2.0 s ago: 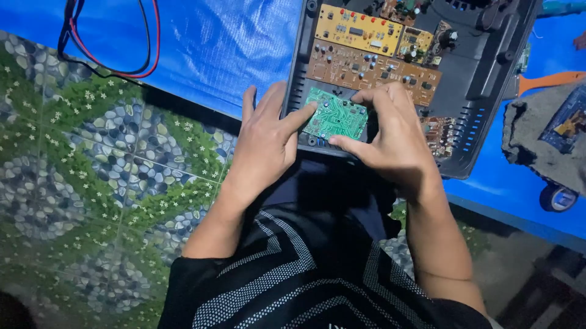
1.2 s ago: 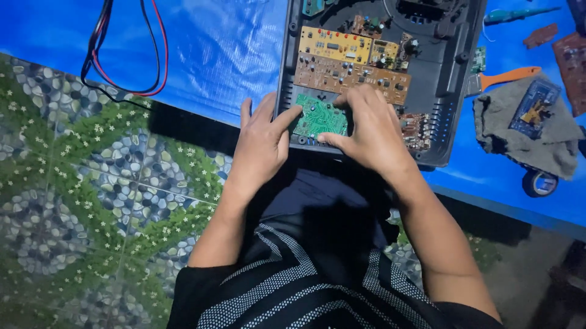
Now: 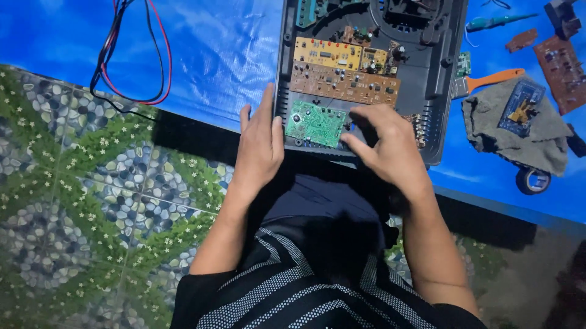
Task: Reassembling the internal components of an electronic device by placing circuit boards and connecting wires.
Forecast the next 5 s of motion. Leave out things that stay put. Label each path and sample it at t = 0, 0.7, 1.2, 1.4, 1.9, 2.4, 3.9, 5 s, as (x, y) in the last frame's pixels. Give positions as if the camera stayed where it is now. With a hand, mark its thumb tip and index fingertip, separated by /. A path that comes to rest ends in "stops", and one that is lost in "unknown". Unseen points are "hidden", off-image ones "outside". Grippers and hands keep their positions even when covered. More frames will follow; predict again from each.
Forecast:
small brown circuit board with jacks: (417, 130) (417, 130) (403, 127) (404, 127) (403, 130) (402, 132) (415, 140) (415, 140)
left hand: (276, 118)/(271, 85) (284, 120)/(277, 84) (280, 117)/(277, 84) (281, 118)/(278, 85) (281, 118)/(278, 86) (281, 119)/(278, 88) (292, 124)/(290, 90) (290, 122)/(288, 88)
right hand: (344, 138)/(350, 112) (413, 131)/(429, 106) (391, 131)/(401, 109) (390, 128)/(402, 111) (387, 128)/(396, 122) (392, 124)/(403, 119) (500, 160)/(522, 150) (532, 70)/(570, 45)

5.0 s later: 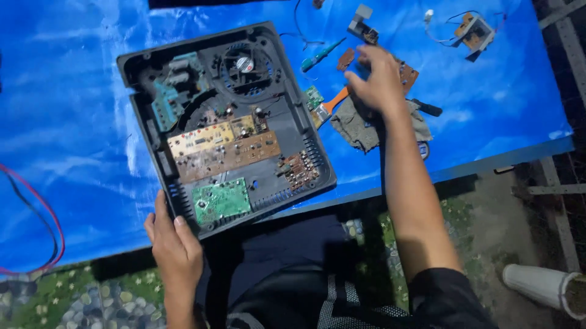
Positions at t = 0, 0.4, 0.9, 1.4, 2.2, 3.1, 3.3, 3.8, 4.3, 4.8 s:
small green circuit board: (313, 97) (313, 97) (312, 99) (300, 136) (261, 185) stops
right hand: (350, 76)/(361, 49) (339, 81)/(352, 49) (304, 107)/(306, 80) (302, 144)/(285, 115) (270, 196)/(252, 174) (269, 197)/(251, 173) (267, 175)/(255, 155) (248, 159)/(239, 147) (252, 158)/(242, 151) (258, 184)/(247, 167)

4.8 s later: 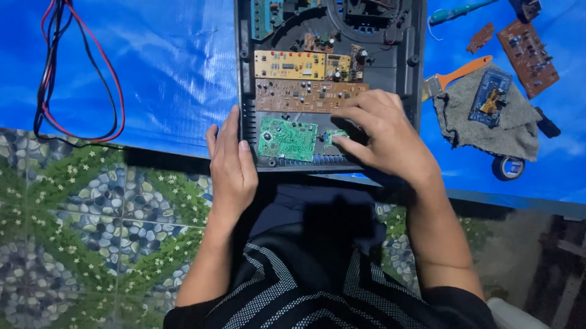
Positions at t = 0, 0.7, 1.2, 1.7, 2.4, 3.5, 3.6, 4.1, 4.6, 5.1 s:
right hand: (337, 138)/(335, 115) (335, 152)/(340, 132) (343, 130)/(335, 118) (339, 128)/(342, 127) (334, 150)/(332, 126) (333, 148)/(332, 129) (333, 149)/(332, 129) (333, 147)/(332, 126) (368, 138)/(373, 114) (379, 149)/(384, 122)

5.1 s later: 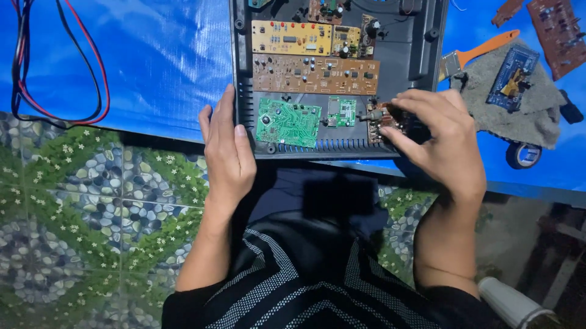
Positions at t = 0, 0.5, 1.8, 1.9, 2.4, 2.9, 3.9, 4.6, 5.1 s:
blue circuit board: (513, 78) (513, 78) (513, 78) (513, 78) (520, 76) (545, 75) (415, 64) (414, 58) (408, 58)
tiny yellow and green circuit board: (515, 82) (515, 82) (544, 92) (543, 94) (510, 101) stops
left hand: (241, 128)/(230, 90) (242, 126)/(232, 88) (253, 133)/(247, 92) (252, 133)/(245, 94) (252, 129)/(244, 89) (253, 132)/(244, 92) (255, 136)/(247, 96) (246, 133)/(241, 96) (246, 133)/(241, 95)
right hand: (388, 131)/(396, 101) (387, 130)/(394, 104) (534, 105)/(554, 96) (548, 106)/(555, 98) (521, 106)/(543, 91) (550, 107)/(585, 92) (417, 110)/(438, 76) (415, 94)/(419, 83) (406, 95)/(427, 71)

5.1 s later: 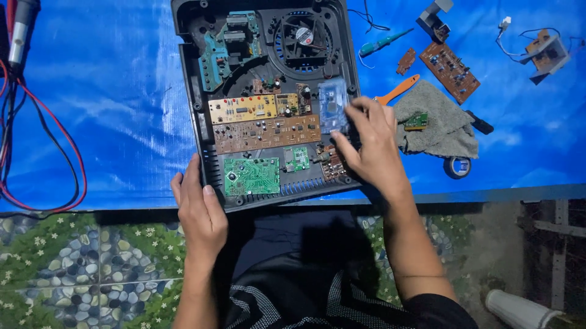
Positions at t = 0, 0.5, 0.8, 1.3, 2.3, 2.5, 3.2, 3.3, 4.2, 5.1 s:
tiny yellow and green circuit board: (417, 121) (417, 121) (417, 121) (417, 121) (417, 121) (417, 121) (411, 123) (410, 124) (451, 133) (342, 143)
grey cloth rag: (434, 122) (434, 122) (434, 122) (434, 122) (434, 122) (434, 122) (434, 122) (434, 122) (422, 122) (424, 123)
right hand: (333, 131)/(344, 111) (335, 131)/(340, 109) (339, 130)/(342, 110) (338, 130)/(340, 112) (339, 132)/(339, 113) (338, 133)/(340, 113) (396, 121)/(403, 100) (388, 122)/(395, 106) (445, 123)/(450, 117) (339, 133)/(331, 126)

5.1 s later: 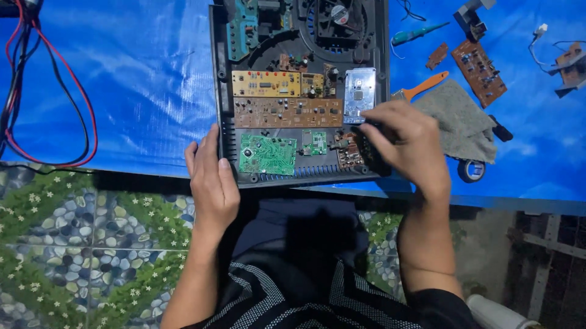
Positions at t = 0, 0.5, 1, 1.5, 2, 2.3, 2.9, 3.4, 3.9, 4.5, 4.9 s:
tiny yellow and green circuit board: (368, 133) (349, 146) (330, 159) (330, 158) (322, 160) (315, 163) (316, 163) (318, 162) stops
right hand: (368, 122)/(361, 113) (327, 159)/(329, 154) (340, 165)/(328, 154) (342, 164)/(335, 159) (336, 162)/(332, 155) (329, 165)/(325, 161) (329, 163)/(327, 158) (332, 165)/(328, 159) (333, 163)/(329, 157) (333, 164)/(330, 159) (348, 160)/(344, 148)

